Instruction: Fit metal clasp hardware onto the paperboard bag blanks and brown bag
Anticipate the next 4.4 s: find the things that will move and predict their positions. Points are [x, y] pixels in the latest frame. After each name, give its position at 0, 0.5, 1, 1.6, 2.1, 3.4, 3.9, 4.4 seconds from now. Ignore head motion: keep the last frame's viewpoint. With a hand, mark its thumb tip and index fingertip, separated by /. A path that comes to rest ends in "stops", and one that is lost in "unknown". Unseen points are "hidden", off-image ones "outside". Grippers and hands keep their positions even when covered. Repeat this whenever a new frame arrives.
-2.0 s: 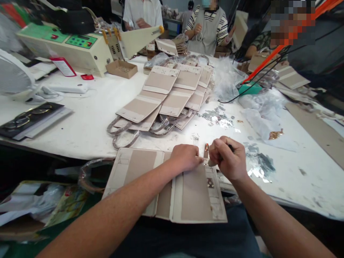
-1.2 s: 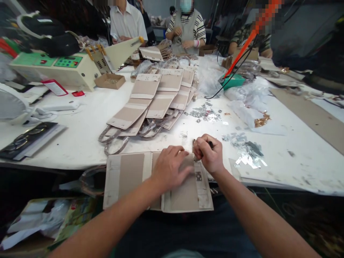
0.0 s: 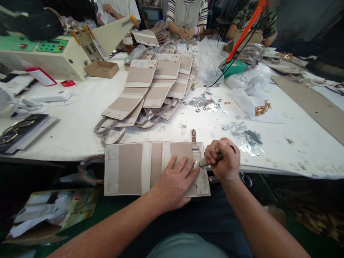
brown bag blank with beige lining and handles: [156, 168] [155, 167] [155, 169] [155, 170] [148, 174] hidden outside [285, 225]
hand tool with wrapped handle: [212, 158] [210, 158] [199, 160] [203, 162] [239, 217] hidden hidden hidden
left hand: [191, 198]/[200, 170] [189, 197]/[198, 171] [189, 199]/[198, 173] [190, 197]/[197, 172] [186, 186]/[196, 167] unknown
right hand: [220, 141]/[222, 154] [216, 141]/[217, 154] [190, 143]/[196, 157] [199, 145]/[205, 158] [233, 187]/[232, 202] unknown

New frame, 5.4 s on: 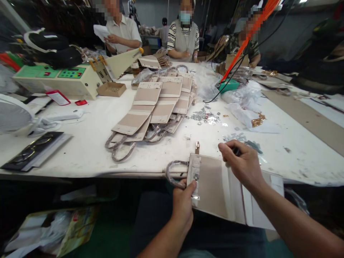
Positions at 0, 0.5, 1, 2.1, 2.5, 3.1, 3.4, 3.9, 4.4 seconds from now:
brown bag blank with beige lining and handles: [232, 192] [237, 195] [237, 198] [241, 194] [240, 193] [235, 188] [231, 191] [230, 180] [225, 180]
hand tool with wrapped handle: [235, 153] [208, 174] [198, 180] [206, 163] [203, 158] [215, 172] [207, 159] [239, 149] hidden
left hand: [199, 181]/[196, 180] [198, 182]/[196, 180] [199, 184]/[197, 180] [195, 185]/[191, 181] [193, 173]/[194, 159] [193, 166]/[197, 156] [193, 169]/[197, 157] [195, 176]/[194, 160] [199, 181]/[195, 163]
right hand: [217, 145]/[220, 156] [220, 156]/[220, 170] [194, 158]/[201, 173] [201, 162]/[201, 164] [202, 159]/[201, 160] [202, 169]/[199, 164] [206, 157]/[204, 156] [233, 141]/[233, 144] unknown

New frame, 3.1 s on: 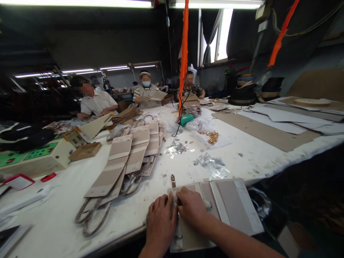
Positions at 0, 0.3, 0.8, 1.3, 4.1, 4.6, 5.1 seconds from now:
brown bag blank with beige lining and handles: [212, 214] [209, 218] [205, 207] [201, 209] [174, 209] [176, 212] [186, 219]
hand tool with wrapped handle: [193, 204] [184, 193] [207, 172] hidden hidden hidden [188, 194]
left hand: [172, 207]/[174, 194] [172, 209]/[174, 195] [176, 217]/[173, 199] [180, 221]/[174, 202] [178, 216]/[175, 210] [181, 212]/[173, 210] [182, 209]/[172, 207]
right hand: [181, 205]/[179, 202] [182, 192]/[181, 191] [201, 166]/[202, 168] unknown

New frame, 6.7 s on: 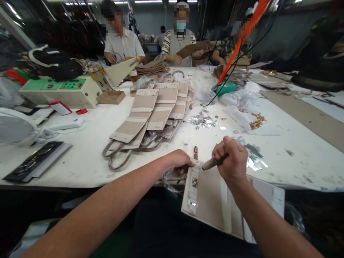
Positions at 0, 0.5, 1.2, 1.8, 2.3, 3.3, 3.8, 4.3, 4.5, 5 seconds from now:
brown bag blank with beige lining and handles: [232, 204] [231, 202] [233, 207] [234, 203] [232, 200] [343, 157] [334, 136] stops
beige bag blank with handles: [137, 115] [137, 115] [137, 115] [137, 115] [137, 115] [137, 115] [132, 115] [117, 120] [104, 129] [145, 173]
hand tool with wrapped handle: [215, 162] [200, 158] [195, 160] [196, 159] [201, 158] outside [280, 162] [237, 162] [219, 162] [210, 194]
left hand: [197, 166]/[190, 166] [194, 165]/[189, 165] [194, 167]/[189, 166] [192, 163]/[193, 166] [192, 163]/[192, 167] [187, 139]/[187, 133] [151, 111]/[142, 105] [132, 110]/[134, 109] [112, 110]/[116, 105] [148, 200]/[163, 194]
right hand: [224, 137]/[227, 154] [206, 136]/[213, 153] [191, 137]/[200, 152] [197, 141]/[204, 156] [204, 143]/[209, 159] outside [266, 137]/[262, 142] unknown

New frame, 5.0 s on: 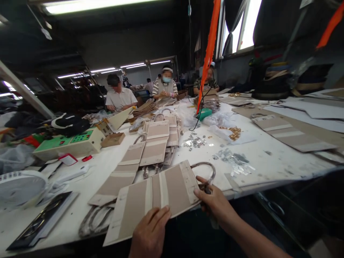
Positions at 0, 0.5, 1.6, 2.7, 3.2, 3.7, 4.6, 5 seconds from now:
beige bag blank with handles: [155, 199] [164, 221] [168, 214] [166, 214] [165, 214] [161, 215] stops
hand tool with wrapped handle: [210, 203] [221, 231] [234, 250] [208, 196] [207, 193] [242, 176] [227, 182] [204, 180]
small silver backing plate: hidden hidden hidden hidden hidden hidden [209, 183] [193, 187]
left hand: [161, 224]/[173, 213] [191, 181]/[184, 187] [201, 182]/[200, 178] [197, 197]/[196, 184] [196, 195]/[196, 183] [197, 197]/[197, 184] stops
right hand: [194, 186]/[195, 179] [206, 225]/[199, 218] [215, 223]/[217, 235] [204, 196]/[200, 187] [206, 194]/[204, 189] [234, 175]/[235, 177] [215, 183]/[214, 183] [199, 186]/[200, 189]

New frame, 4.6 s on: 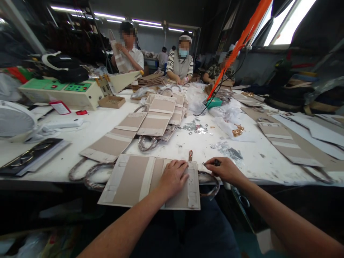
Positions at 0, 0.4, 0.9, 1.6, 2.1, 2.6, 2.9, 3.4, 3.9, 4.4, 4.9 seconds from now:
hand tool with wrapped handle: [219, 168] [198, 162] [196, 162] [200, 157] [195, 159] [190, 154] [188, 153] [191, 157] [198, 160] [219, 182] [227, 155]
small silver backing plate: [204, 164] [189, 165] [190, 165] stops
left hand: [187, 176]/[190, 164] [187, 176]/[189, 164] [188, 173]/[191, 163] [189, 167]/[190, 165] [186, 163]/[186, 163] [188, 160]/[184, 162] [187, 159]/[184, 162] [187, 156]/[182, 160] [183, 213]/[193, 186] [183, 207]/[195, 184] [184, 207]/[194, 184]
right hand: [208, 167]/[206, 167] [192, 166]/[191, 168] [191, 165]/[191, 166] [205, 140]/[209, 153] [192, 145]/[197, 157] [186, 142]/[192, 155] [183, 144]/[189, 158] [190, 148]/[195, 161] [191, 147]/[196, 161] [206, 165]/[211, 178] [222, 151]/[221, 149]

